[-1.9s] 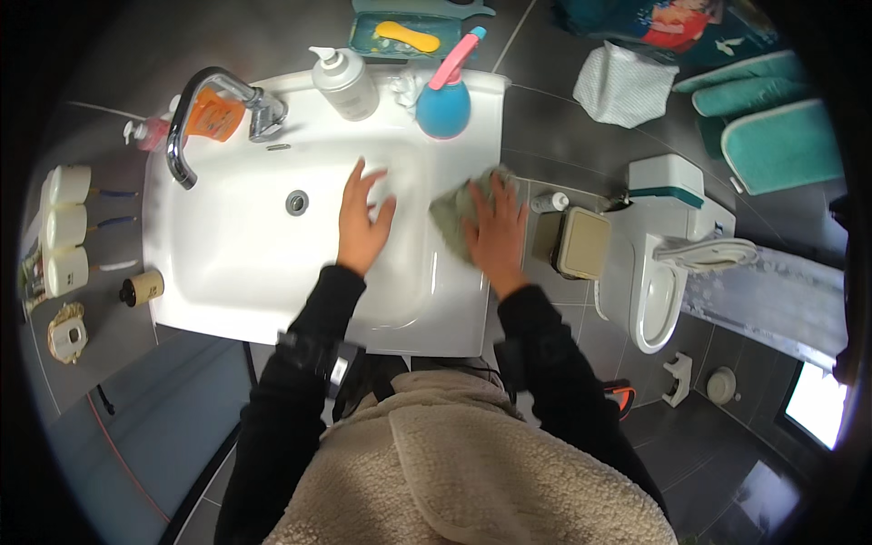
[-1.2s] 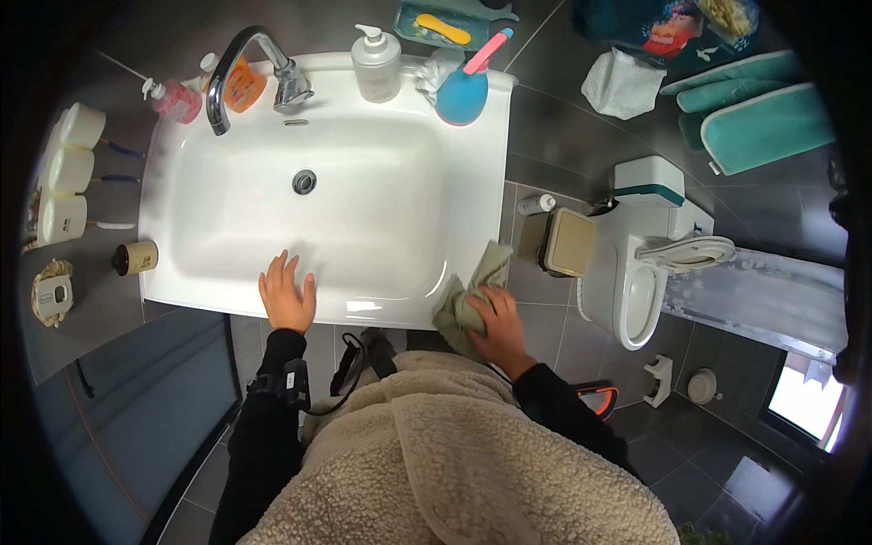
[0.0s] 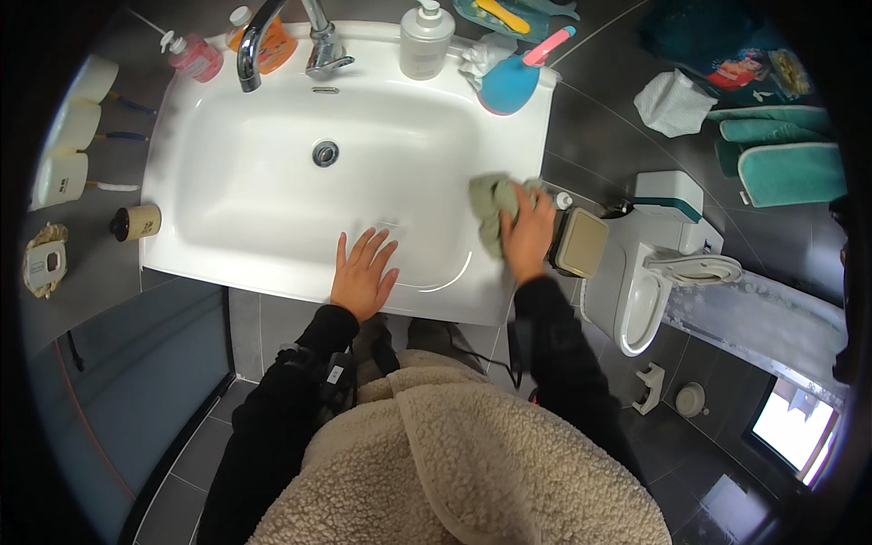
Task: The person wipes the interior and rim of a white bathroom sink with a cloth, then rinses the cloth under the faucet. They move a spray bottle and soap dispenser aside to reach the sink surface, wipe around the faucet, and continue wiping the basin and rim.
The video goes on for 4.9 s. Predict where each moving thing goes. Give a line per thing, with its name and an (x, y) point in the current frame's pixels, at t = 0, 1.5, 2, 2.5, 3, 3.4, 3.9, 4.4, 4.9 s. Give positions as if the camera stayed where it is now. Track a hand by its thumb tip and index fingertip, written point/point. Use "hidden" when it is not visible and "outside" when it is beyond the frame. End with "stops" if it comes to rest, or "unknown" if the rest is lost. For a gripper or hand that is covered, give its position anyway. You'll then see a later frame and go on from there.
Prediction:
green cleaning cloth: (496, 206) (489, 153) (473, 270) (476, 203) (508, 273) (417, 262) (502, 282) (461, 281) (450, 292)
left hand: (394, 272)/(392, 244) (399, 270)/(391, 237) (404, 273)/(395, 236) (402, 268)/(394, 234) (356, 252)/(338, 219) (336, 249)/(329, 226) (334, 248)/(329, 228) (332, 246)/(326, 225) (335, 247)/(332, 246)
right hand: (504, 212)/(516, 183) (497, 184)/(480, 161) (501, 300)/(483, 283) (497, 240)/(482, 225) (533, 301)/(520, 287) (417, 282)/(399, 278) (524, 292)/(517, 286) (459, 301)/(455, 291) (438, 312)/(432, 306)

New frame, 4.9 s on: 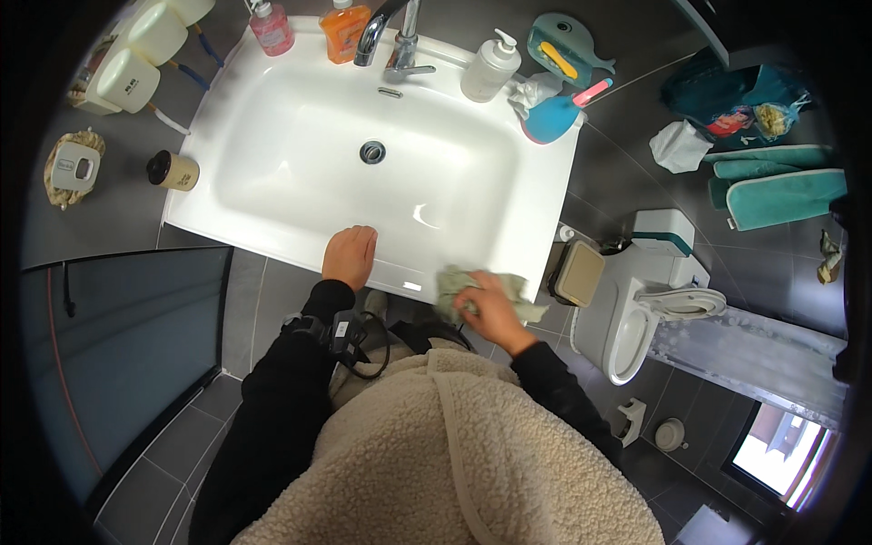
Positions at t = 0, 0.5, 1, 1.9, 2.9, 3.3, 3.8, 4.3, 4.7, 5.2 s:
green cleaning cloth: (477, 293) (497, 296) (443, 273) (479, 286) (469, 285) (484, 283) (479, 291) (499, 293) (495, 288) (474, 281)
right hand: (463, 312)/(459, 303) (496, 316)/(493, 309) (428, 291)/(424, 284) (466, 302)/(461, 295) (456, 303)/(451, 297) (482, 305)/(477, 298) (473, 301)/(468, 300) (497, 315)/(492, 312) (484, 307)/(484, 312) (471, 310)/(460, 307)

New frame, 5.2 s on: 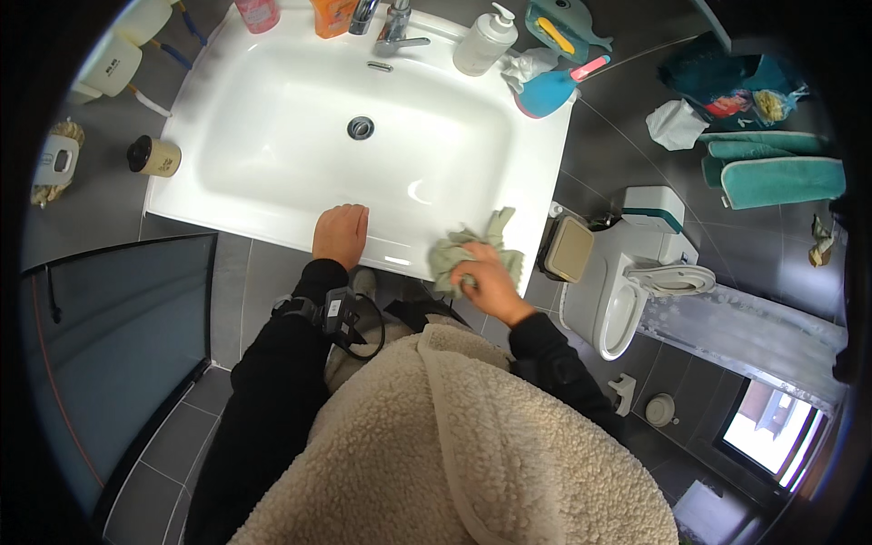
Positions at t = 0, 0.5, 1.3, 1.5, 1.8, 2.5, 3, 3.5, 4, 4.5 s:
green cleaning cloth: (469, 256) (490, 263) (517, 275) (497, 272) (432, 249) (494, 257) (507, 210) (505, 216) (458, 248) (511, 219)
right hand: (466, 286)/(455, 282) (489, 285)/(484, 282) (520, 287)/(518, 281) (495, 278)/(493, 278) (455, 249)/(456, 244) (501, 280)/(502, 273) (514, 233)/(529, 195) (514, 230)/(530, 194) (444, 288)/(440, 232) (523, 241)/(534, 202)

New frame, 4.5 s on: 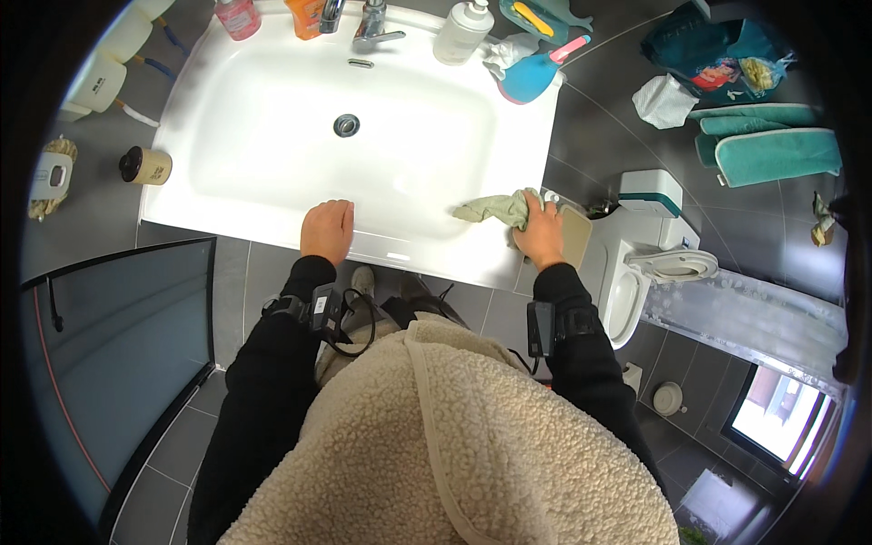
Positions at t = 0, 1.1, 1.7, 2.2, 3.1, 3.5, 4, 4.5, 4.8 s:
green cleaning cloth: (501, 208) (401, 238) (472, 251) (309, 220) (305, 220) (334, 233) (277, 211) (398, 236) (359, 222)
left hand: (350, 205)/(347, 211) (347, 210)/(346, 212) (327, 229)/(334, 220) (212, 199)/(212, 187) (210, 203)/(215, 193) stops
right hand: (516, 230)/(524, 190) (402, 273)/(382, 227) (454, 274)/(472, 239) (298, 251)/(284, 216) (310, 249)/(293, 225) (351, 257)/(332, 230) (277, 245)/(259, 208) (401, 259)/(410, 226) (341, 240)/(348, 207)

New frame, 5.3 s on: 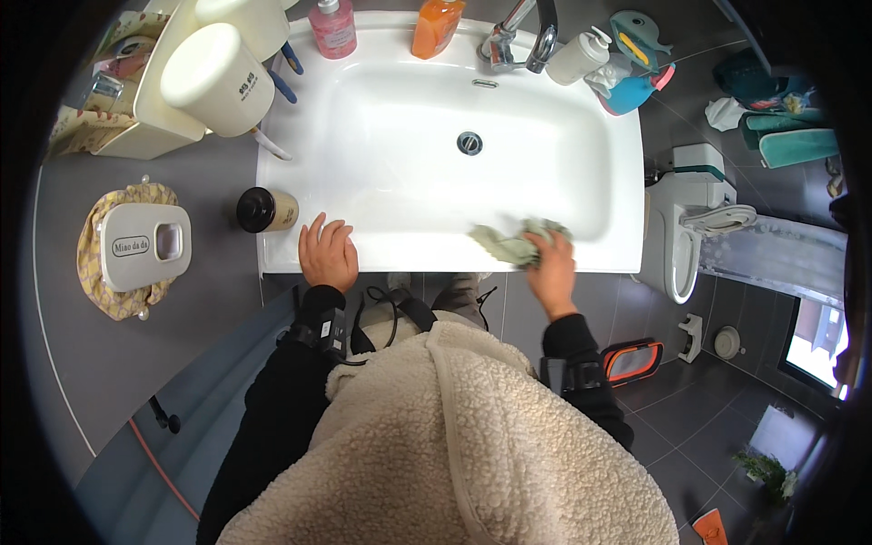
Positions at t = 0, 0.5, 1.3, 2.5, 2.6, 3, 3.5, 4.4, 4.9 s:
green cleaning cloth: (519, 243) (421, 240) (517, 250) (420, 248) (462, 240) (568, 243) (499, 237) stops
right hand: (536, 264)/(528, 234) (436, 269)/(407, 249) (514, 264)/(502, 242) (434, 266)/(424, 243) (478, 254)/(475, 230) (544, 244)/(567, 227) (506, 251)/(510, 227) (507, 240)/(511, 219) (486, 244)/(492, 222)

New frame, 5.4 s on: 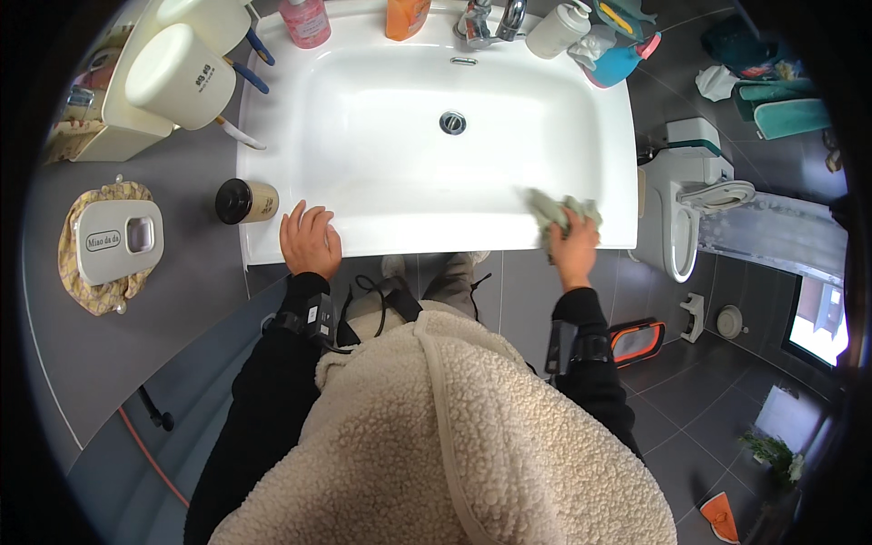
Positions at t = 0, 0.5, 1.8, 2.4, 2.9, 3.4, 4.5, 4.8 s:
green cleaning cloth: (559, 215) (425, 228) (605, 199) (592, 162) (616, 192) (601, 143) (591, 119) (591, 120)
blue and pink spray bottle: (619, 63) (619, 63) (619, 63) (619, 63) (619, 63) (619, 63) (549, 132) (448, 132)
left hand: (328, 228)/(329, 215) (325, 228)/(326, 215) (501, 223)/(492, 205) (490, 230)/(489, 212) (488, 231)/(486, 215) (564, 152)/(555, 127) (552, 139)/(534, 119) (448, 134)/(428, 126)
right hand: (553, 225)/(564, 208) (424, 260)/(409, 240) (612, 217)/(613, 194) (589, 186)/(583, 164) (628, 203)/(624, 180) (591, 165)/(582, 142) (600, 123)/(594, 101) (602, 125)/(595, 104)

